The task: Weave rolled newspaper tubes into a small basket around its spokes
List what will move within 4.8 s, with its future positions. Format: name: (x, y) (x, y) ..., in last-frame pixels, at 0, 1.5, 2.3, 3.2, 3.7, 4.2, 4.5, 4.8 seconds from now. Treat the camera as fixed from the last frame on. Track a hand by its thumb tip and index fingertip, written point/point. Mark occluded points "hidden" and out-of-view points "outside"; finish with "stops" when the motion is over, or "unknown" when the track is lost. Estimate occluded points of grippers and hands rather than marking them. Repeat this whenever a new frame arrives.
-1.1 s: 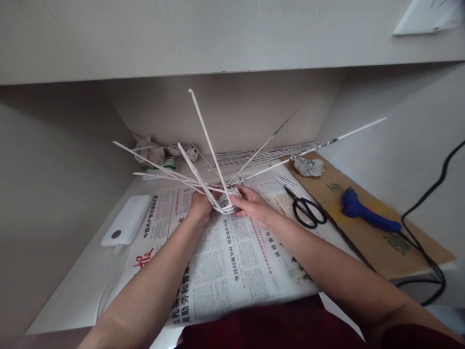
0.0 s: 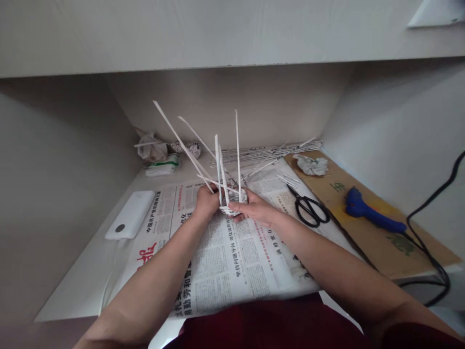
left hand: (229, 188)/(229, 187) (234, 193)/(235, 192) (235, 192)/(234, 191) (240, 194)/(236, 193) (239, 193)/(236, 192) (233, 192)/(234, 190) (234, 192)/(235, 191) (237, 193)/(236, 191)
right hand: (228, 204)/(228, 192) (234, 195)/(237, 199) (238, 192)/(241, 194) (238, 192)/(238, 191) (239, 191)/(239, 192) (238, 190)/(239, 191) (242, 188)/(245, 185) (247, 184)/(254, 181)

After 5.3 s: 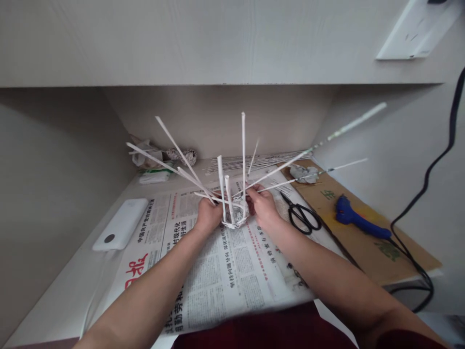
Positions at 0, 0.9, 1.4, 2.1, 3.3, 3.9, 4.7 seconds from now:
left hand: (232, 199)/(230, 197) (227, 197)/(227, 197) (220, 206)/(225, 189) (224, 208)/(224, 201) (234, 206)/(231, 201) (232, 198)/(229, 200) (228, 200)/(224, 200)
right hand: (244, 186)/(249, 190) (237, 196)/(236, 198) (236, 196)/(240, 198) (233, 198)/(233, 198) (231, 201)/(230, 199) (232, 197)/(231, 195) (236, 200)/(242, 204)

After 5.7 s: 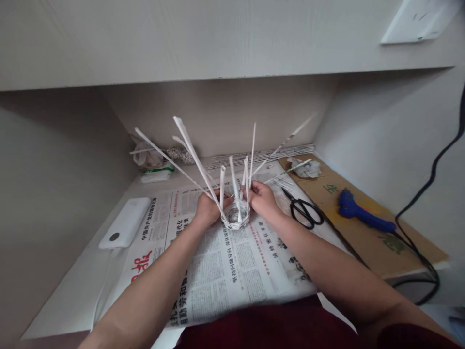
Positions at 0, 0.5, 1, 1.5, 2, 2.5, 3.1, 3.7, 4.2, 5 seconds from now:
right hand: (242, 186)/(244, 192) (246, 181)/(247, 188) (236, 192)/(240, 193) (236, 192)/(239, 193) (233, 194)/(239, 194) (233, 198)/(237, 197) (235, 200)/(237, 200) (232, 202)/(235, 201) (234, 202)/(237, 200) (241, 187)/(244, 193)

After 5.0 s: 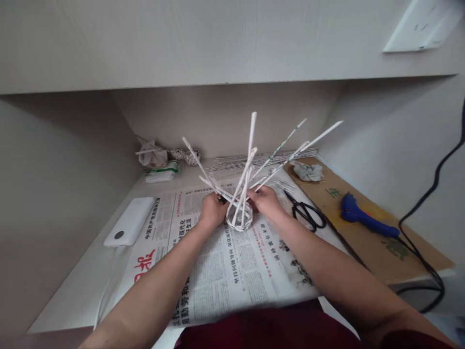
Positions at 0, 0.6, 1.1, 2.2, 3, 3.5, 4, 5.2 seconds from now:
left hand: (232, 200)/(229, 203) (231, 199)/(234, 199) (230, 203)/(237, 200) (227, 199)/(233, 198) (229, 199)/(233, 200) (233, 200)/(238, 195) (236, 199)/(239, 197) (229, 206)/(229, 205)

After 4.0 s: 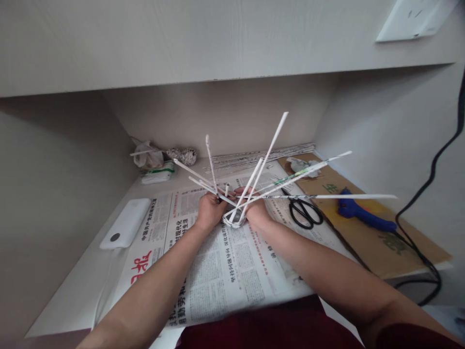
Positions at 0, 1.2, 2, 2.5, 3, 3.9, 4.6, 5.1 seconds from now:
left hand: (232, 198)/(235, 196) (225, 206)/(225, 204) (224, 200)/(225, 199) (225, 200)/(226, 198) (223, 199)/(225, 198) (224, 197)/(226, 193) (217, 205)/(225, 197) (229, 213)/(228, 201)
right hand: (234, 199)/(237, 193) (235, 198)/(237, 198) (234, 199)/(236, 197) (234, 199)/(237, 196) (233, 200)/(234, 198) (233, 202)/(235, 200) stops

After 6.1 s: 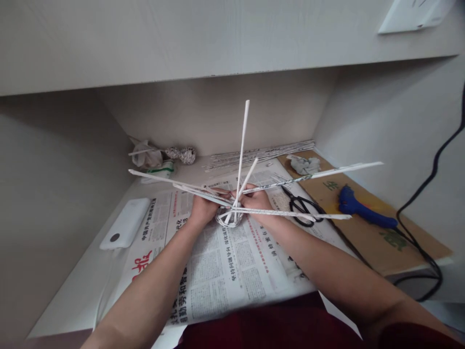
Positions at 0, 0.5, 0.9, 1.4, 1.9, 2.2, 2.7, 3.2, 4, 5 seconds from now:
woven newspaper basket with spokes: (229, 214) (228, 209) (234, 211) (237, 208) (233, 205) (233, 206) (233, 207) (232, 207) (231, 210) (231, 211)
right hand: (231, 193)/(238, 194) (228, 200)/(234, 196) (233, 191)/(236, 190) (242, 182)/(247, 185) (235, 189)/(236, 188) (235, 189)/(234, 191) (236, 190)/(234, 191) (235, 190)/(235, 189) (232, 194)/(236, 191) (233, 194)/(238, 192)

